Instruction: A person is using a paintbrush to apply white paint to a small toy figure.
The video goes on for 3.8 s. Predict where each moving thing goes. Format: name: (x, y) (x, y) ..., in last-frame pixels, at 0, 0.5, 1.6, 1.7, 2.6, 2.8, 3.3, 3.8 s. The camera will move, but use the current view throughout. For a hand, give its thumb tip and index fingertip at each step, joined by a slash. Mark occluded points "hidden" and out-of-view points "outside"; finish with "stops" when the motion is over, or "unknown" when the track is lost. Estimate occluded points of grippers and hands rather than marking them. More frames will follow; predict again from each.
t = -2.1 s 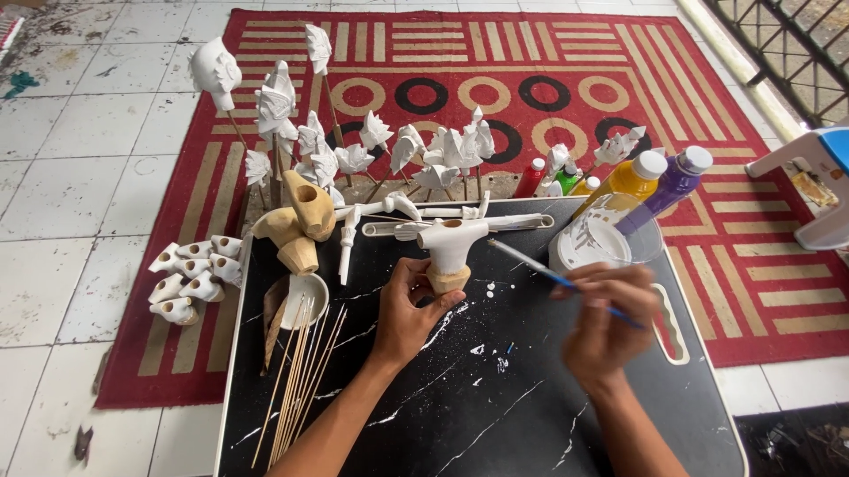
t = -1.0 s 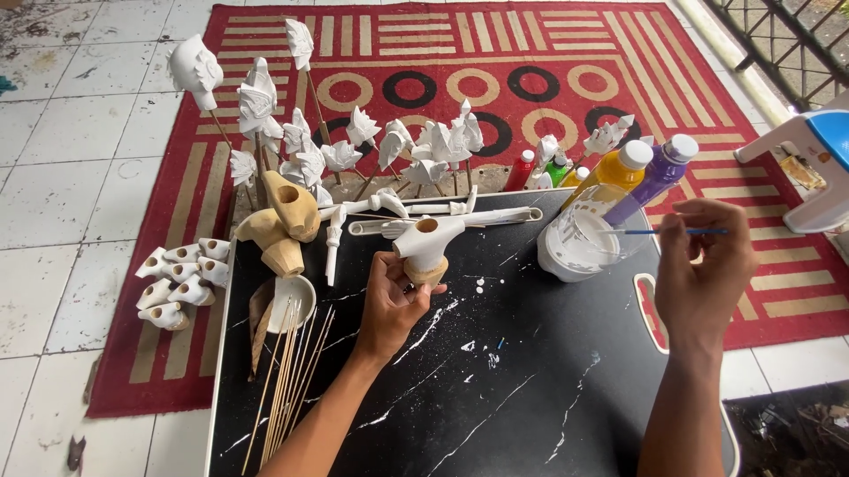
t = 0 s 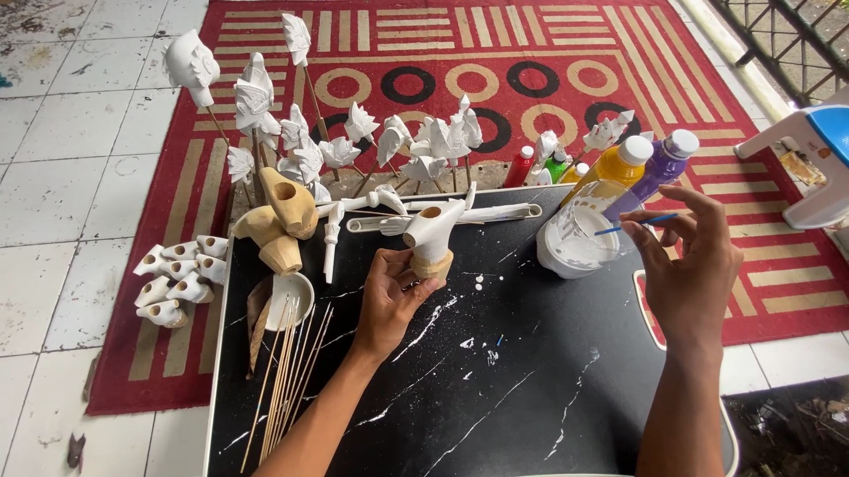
blue-handled paintbrush: (637, 223) (669, 222) (687, 222) (678, 221) (703, 218) (726, 232) (578, 273) (495, 291)
right hand: (622, 222)/(667, 192) (673, 205)/(705, 213) (746, 211)/(730, 213) (734, 205)/(722, 208) (760, 213)/(755, 215) (794, 241)/(793, 244) (635, 283)/(640, 283) (525, 302)/(516, 300)

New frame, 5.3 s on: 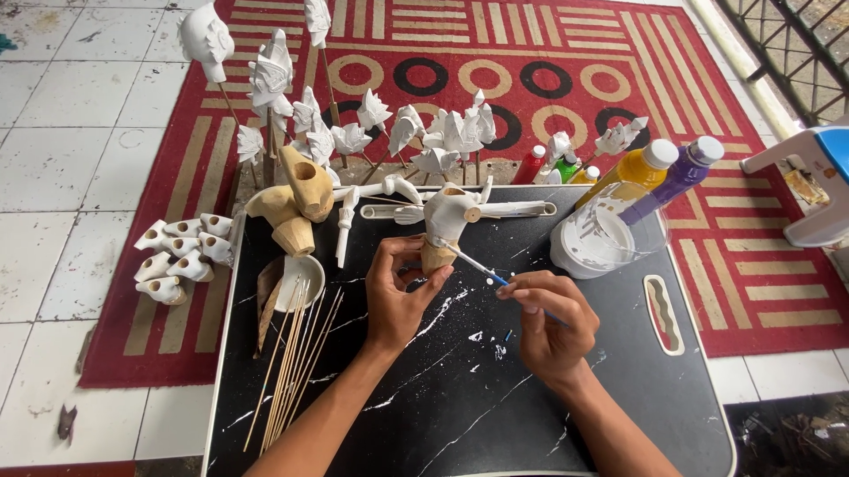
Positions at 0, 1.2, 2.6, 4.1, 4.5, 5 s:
blue-handled paintbrush: (504, 282) (517, 275) (509, 278) (520, 272) (507, 279) (511, 274)
right hand: (533, 297)/(516, 295) (553, 285)/(534, 285) (543, 297)/(519, 291) (558, 289)/(533, 283) (540, 293)/(512, 285) (546, 284)/(523, 282)

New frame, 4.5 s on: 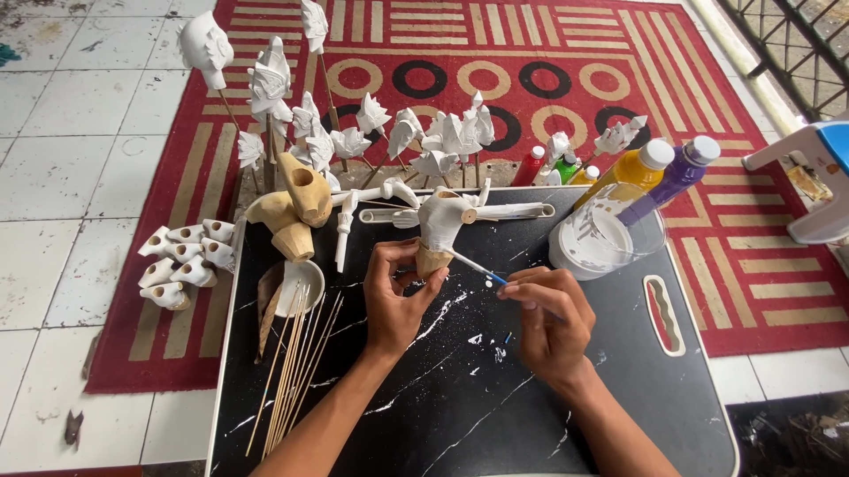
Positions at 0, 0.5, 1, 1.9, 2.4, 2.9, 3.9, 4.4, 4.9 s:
white-painted wooden puppet torso: (439, 231) (437, 230) (439, 231) (448, 234) (451, 236) (457, 241) (456, 244) (459, 247) (466, 249)
blue-handled paintbrush: (504, 282) (508, 277) (513, 279) (530, 278) (533, 275) (540, 266) (550, 261) (538, 254) (530, 258)
left hand: (445, 269)/(416, 251) (445, 272)/(415, 248) (443, 277)/(417, 249) (448, 276)/(423, 251) (451, 280)/(427, 254) (451, 284)/(431, 254) (444, 282)/(436, 253) (440, 280)/(438, 254) (445, 281)/(451, 263)
right hand: (537, 295)/(509, 288) (543, 286)/(520, 284) (546, 286)/(532, 284) (570, 280)/(555, 275) (574, 270)/(561, 264) (582, 256)/(574, 246) (601, 249)/(596, 238) (578, 240)/(570, 232) (576, 249)/(562, 243)

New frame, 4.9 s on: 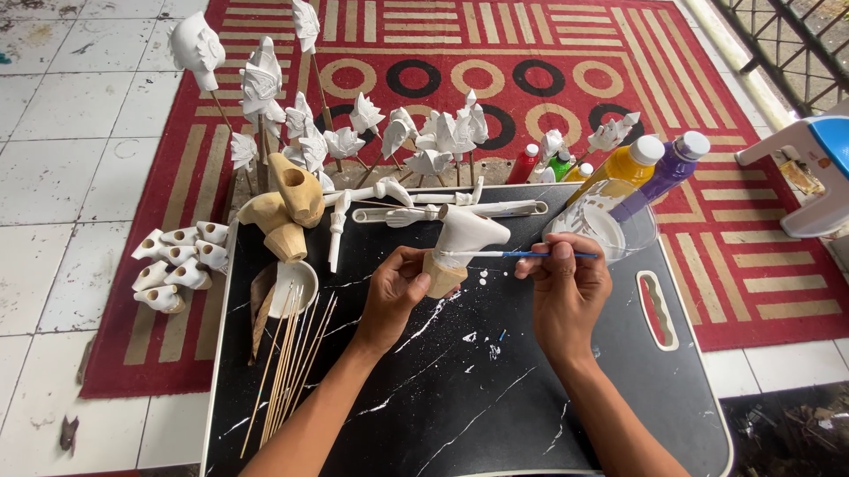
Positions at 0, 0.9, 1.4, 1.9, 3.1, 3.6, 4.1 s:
white-painted wooden puppet torso: (458, 246) (452, 242) (444, 235) stops
blue-handled paintbrush: (521, 254) (541, 269) (526, 269) (496, 281) (524, 264) (529, 260) (523, 267)
left hand: (437, 279)/(443, 260) (436, 277)/(430, 254) (443, 276)/(424, 252) (446, 277)/(422, 255) (431, 272)/(426, 250) (424, 271)/(423, 250) (427, 273)/(430, 251)
right hand: (567, 245)/(554, 239) (605, 279)/(574, 274) (574, 287)/(549, 282) (528, 296)/(513, 295) (581, 280)/(556, 275) (587, 270)/(560, 269) (578, 275)/(551, 272)

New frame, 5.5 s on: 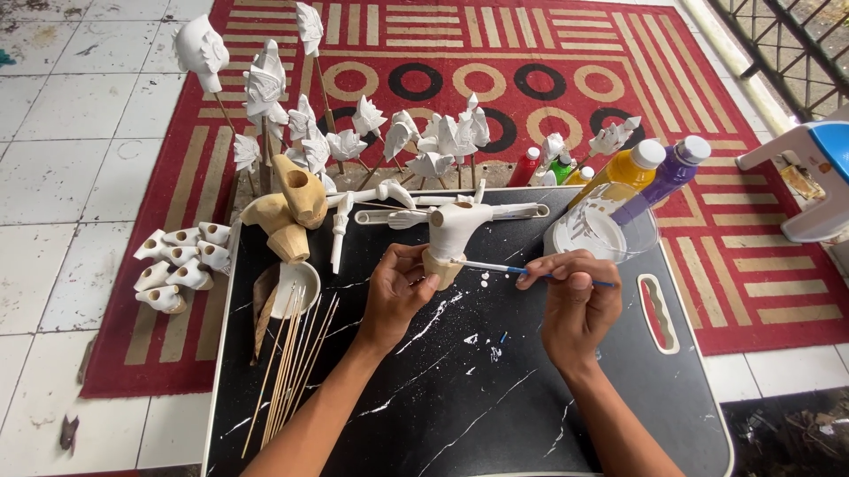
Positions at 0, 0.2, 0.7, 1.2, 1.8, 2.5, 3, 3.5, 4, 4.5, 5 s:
blue-handled paintbrush: (531, 272) (530, 273) (526, 278) (515, 280) (521, 276) (504, 298) (512, 299) (523, 295) (519, 288) (514, 289) (527, 289)
left hand: (436, 277)/(428, 251) (444, 280)/(428, 253) (449, 278)/(421, 254) (455, 280)/(419, 252) (449, 275)/(414, 255) (455, 282)/(436, 266) stops
right hand: (590, 276)/(560, 276) (579, 278)/(553, 276) (571, 287)/(547, 282) (557, 290)/(536, 286) (557, 282)/(537, 281) (523, 323)/(511, 307) (529, 319)/(521, 307) (552, 317)/(536, 302) (554, 300)/(536, 290) (534, 301)/(525, 296) (557, 305)/(541, 298)

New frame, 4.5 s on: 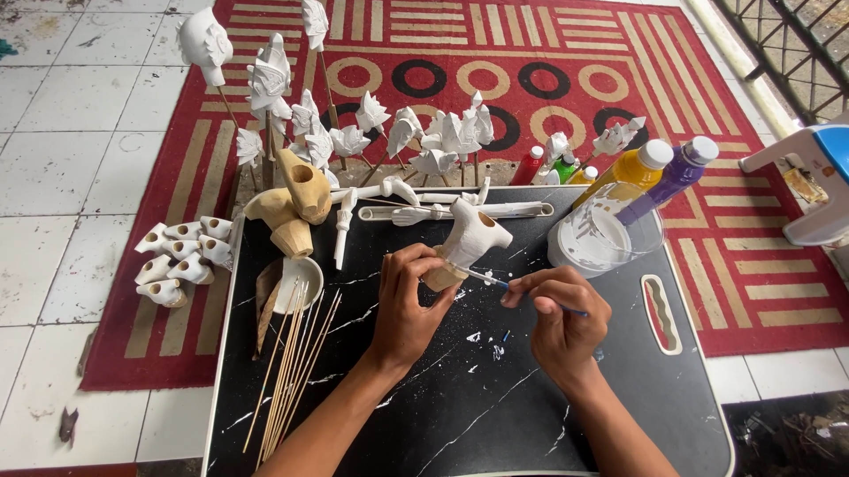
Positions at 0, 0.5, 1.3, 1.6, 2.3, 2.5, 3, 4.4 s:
white-painted wooden puppet torso: (466, 244) (463, 243) (454, 238) (455, 239) (441, 232) (442, 233) (445, 234) (454, 240)
blue-handled paintbrush: (520, 289) (532, 288) (540, 284) (545, 272) (544, 270) (526, 278) (542, 274) (507, 291)
left hand: (457, 280)/(440, 262) (457, 281)/(439, 261) (453, 276)/(429, 256) (460, 278)/(428, 256) (452, 272)/(415, 251) (455, 273)/(420, 251) (453, 274)/(421, 252) (459, 278)/(430, 266)
right hand: (540, 301)/(531, 296) (563, 306)/(547, 297) (584, 307)/(557, 293) (584, 290)/(560, 282) (596, 287)/(560, 284) (561, 293)/(533, 290) (589, 292)/(552, 291) (535, 311)/(519, 306)

